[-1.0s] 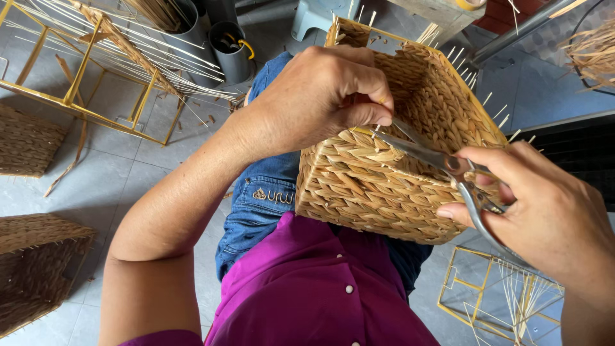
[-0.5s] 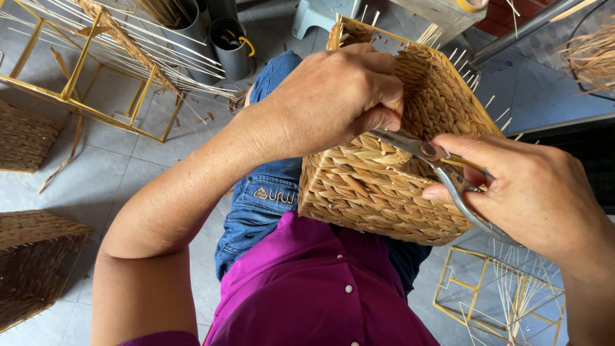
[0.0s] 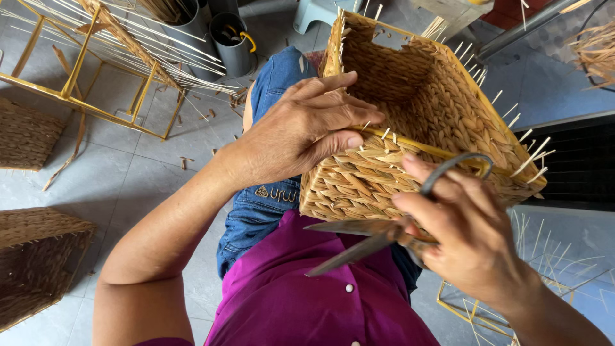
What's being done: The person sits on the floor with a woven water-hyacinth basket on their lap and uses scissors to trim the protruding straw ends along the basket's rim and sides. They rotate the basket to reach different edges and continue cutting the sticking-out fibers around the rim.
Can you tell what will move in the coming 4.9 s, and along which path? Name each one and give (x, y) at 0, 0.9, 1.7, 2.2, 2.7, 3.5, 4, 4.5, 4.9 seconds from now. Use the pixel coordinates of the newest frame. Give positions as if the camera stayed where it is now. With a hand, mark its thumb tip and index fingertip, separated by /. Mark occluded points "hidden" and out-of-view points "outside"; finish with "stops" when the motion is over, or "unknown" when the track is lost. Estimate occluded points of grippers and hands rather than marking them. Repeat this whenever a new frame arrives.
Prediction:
woven basket with yellow rim: (408, 127) (419, 133) (432, 146) (420, 141) (419, 143) (414, 142) (409, 144) (416, 142) (457, 157)
large metal scissors: (396, 231) (357, 195) (569, 238) (538, 195) (547, 202) (477, 246) (463, 223) (502, 263) (503, 247)
left hand: (365, 150)/(377, 119) (373, 137)/(374, 127) (513, 161)/(480, 143) (538, 162)/(530, 159) (539, 164)/(532, 163) (494, 184)/(482, 175) (488, 183)/(483, 164) (510, 183)/(545, 180) (410, 153)/(422, 138)
right hand: (407, 213)/(403, 191) (388, 194)/(372, 172) (543, 271)/(570, 224) (528, 241)/(532, 183) (542, 243)/(546, 194) (496, 231)/(501, 218) (486, 223)/(494, 204) (479, 242)/(512, 234) (466, 254)/(510, 236)

